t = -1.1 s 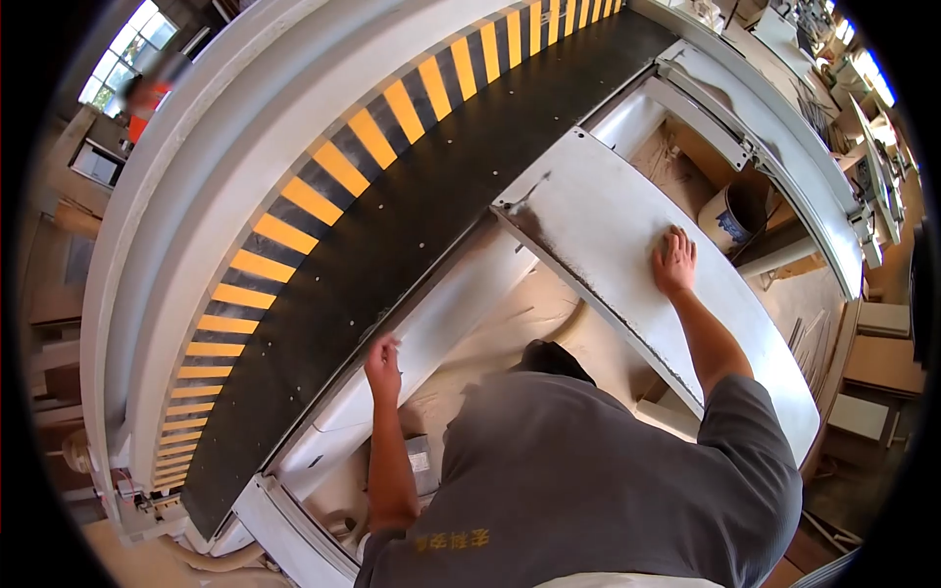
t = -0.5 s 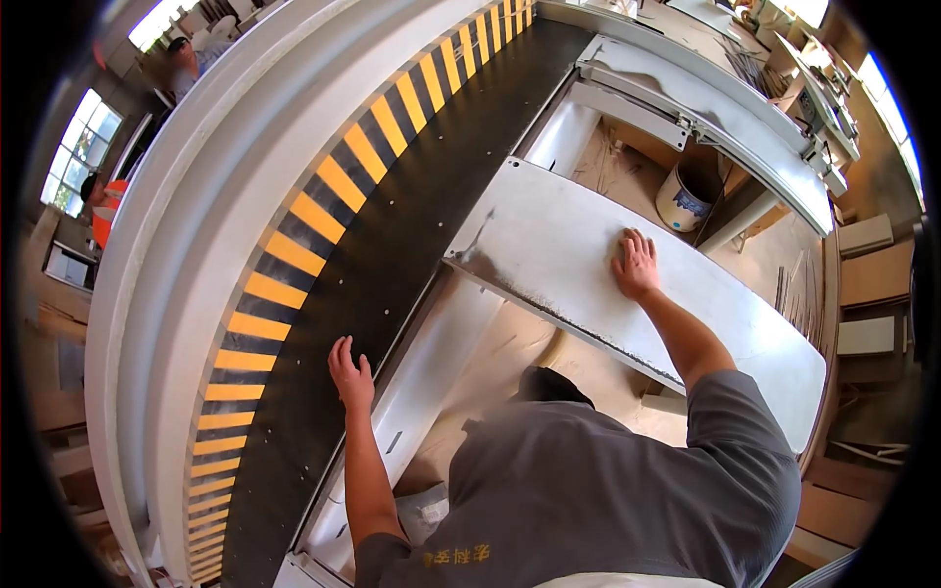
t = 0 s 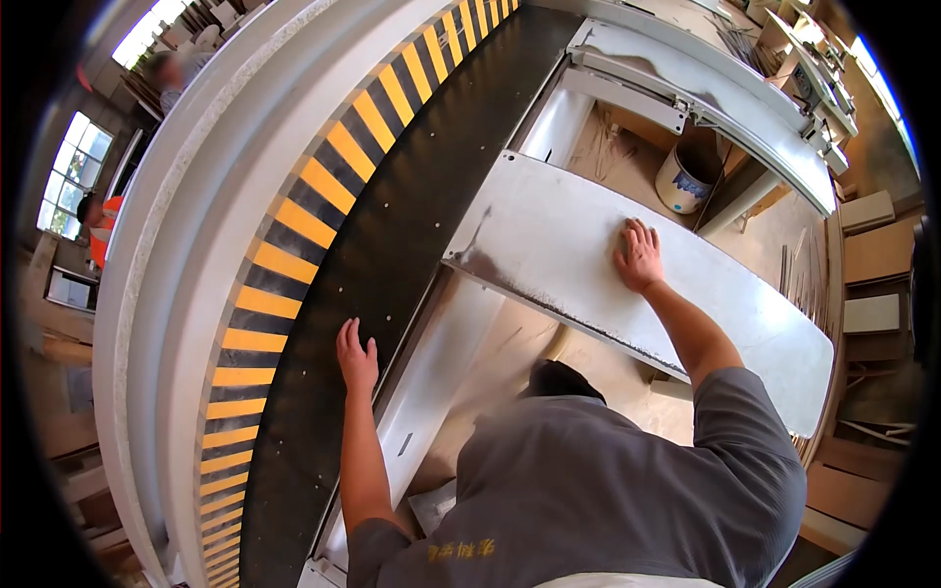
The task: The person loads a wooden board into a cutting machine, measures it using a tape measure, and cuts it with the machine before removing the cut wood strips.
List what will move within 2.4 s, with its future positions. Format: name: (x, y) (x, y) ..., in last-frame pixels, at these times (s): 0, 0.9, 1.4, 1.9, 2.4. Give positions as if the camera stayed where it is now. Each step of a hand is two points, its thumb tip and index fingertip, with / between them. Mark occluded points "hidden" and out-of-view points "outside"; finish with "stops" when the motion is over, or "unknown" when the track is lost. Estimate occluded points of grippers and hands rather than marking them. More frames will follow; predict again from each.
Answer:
long thin dark wood strip: hidden (325, 267) (354, 263) (437, 332) hidden
left hand: (370, 340)/(357, 320) (393, 258)/(380, 237) (388, 256)/(359, 249) (419, 385)/(410, 378) (446, 563)/(423, 558)
right hand: (619, 251)/(625, 232) (612, 250)/(615, 232) (611, 251)/(613, 232) (618, 258)/(627, 237) (599, 347)/(598, 321)

